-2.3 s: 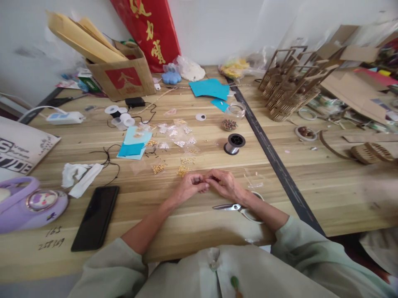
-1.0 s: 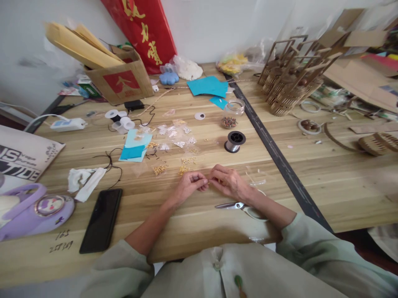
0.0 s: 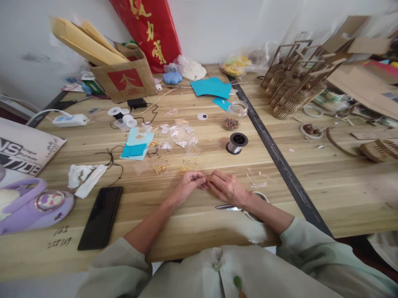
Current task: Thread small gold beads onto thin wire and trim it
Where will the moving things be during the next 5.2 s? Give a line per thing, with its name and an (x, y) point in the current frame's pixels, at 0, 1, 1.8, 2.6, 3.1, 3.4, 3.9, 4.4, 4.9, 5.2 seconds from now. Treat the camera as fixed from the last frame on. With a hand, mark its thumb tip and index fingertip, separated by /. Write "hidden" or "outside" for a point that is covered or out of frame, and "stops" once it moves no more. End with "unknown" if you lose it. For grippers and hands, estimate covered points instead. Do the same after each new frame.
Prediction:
right hand: (209, 185)/(206, 184) (212, 181)/(209, 178) (209, 179)/(207, 180) (208, 182)/(207, 182) (209, 179)/(209, 180) (209, 180)/(207, 179) (209, 181)/(209, 181) (209, 179)/(210, 180) stops

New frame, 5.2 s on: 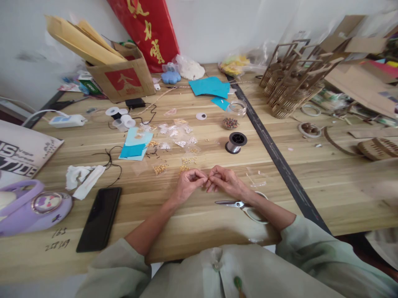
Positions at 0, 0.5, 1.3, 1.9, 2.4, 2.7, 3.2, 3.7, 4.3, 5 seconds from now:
left hand: (209, 180)/(206, 182) (211, 182)/(206, 182) (205, 176)/(203, 179) (207, 177)/(203, 173) (207, 177)/(205, 182) (205, 176)/(205, 179) (206, 175)/(205, 178) (211, 183)/(208, 180) (210, 183)/(208, 184) (208, 179)/(205, 181)

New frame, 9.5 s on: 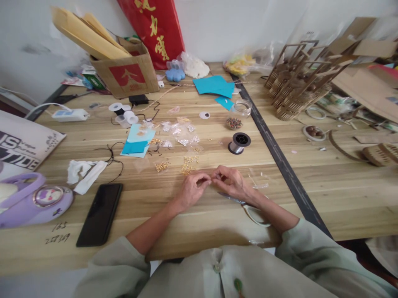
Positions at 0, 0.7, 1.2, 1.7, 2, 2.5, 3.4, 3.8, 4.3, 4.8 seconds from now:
left hand: (210, 182)/(211, 184) (211, 182)/(211, 186) (211, 180)/(214, 184) (213, 184)/(212, 183) (212, 184)/(212, 185) (210, 183)/(212, 185) (207, 180)/(209, 183) (209, 178)/(208, 182) (205, 176)/(201, 179) (209, 179)/(208, 182)
right hand: (214, 181)/(214, 181) (216, 181)/(212, 183) (214, 180)/(216, 182) (215, 180)/(216, 183) (214, 181)/(216, 184) (214, 181)/(215, 184) (218, 173)/(219, 176) (218, 171)/(219, 174) (215, 175)/(216, 180) (218, 171)/(219, 175)

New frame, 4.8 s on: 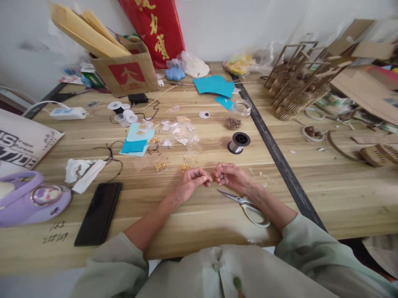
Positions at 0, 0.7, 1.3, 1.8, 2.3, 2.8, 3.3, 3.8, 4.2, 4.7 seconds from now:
right hand: (218, 170)/(219, 174) (217, 172)/(219, 176) (221, 172)/(219, 178) (220, 175)/(216, 180) (217, 178)/(215, 172) (212, 181)/(212, 183) (221, 174)/(220, 178) (224, 169)/(226, 175) stops

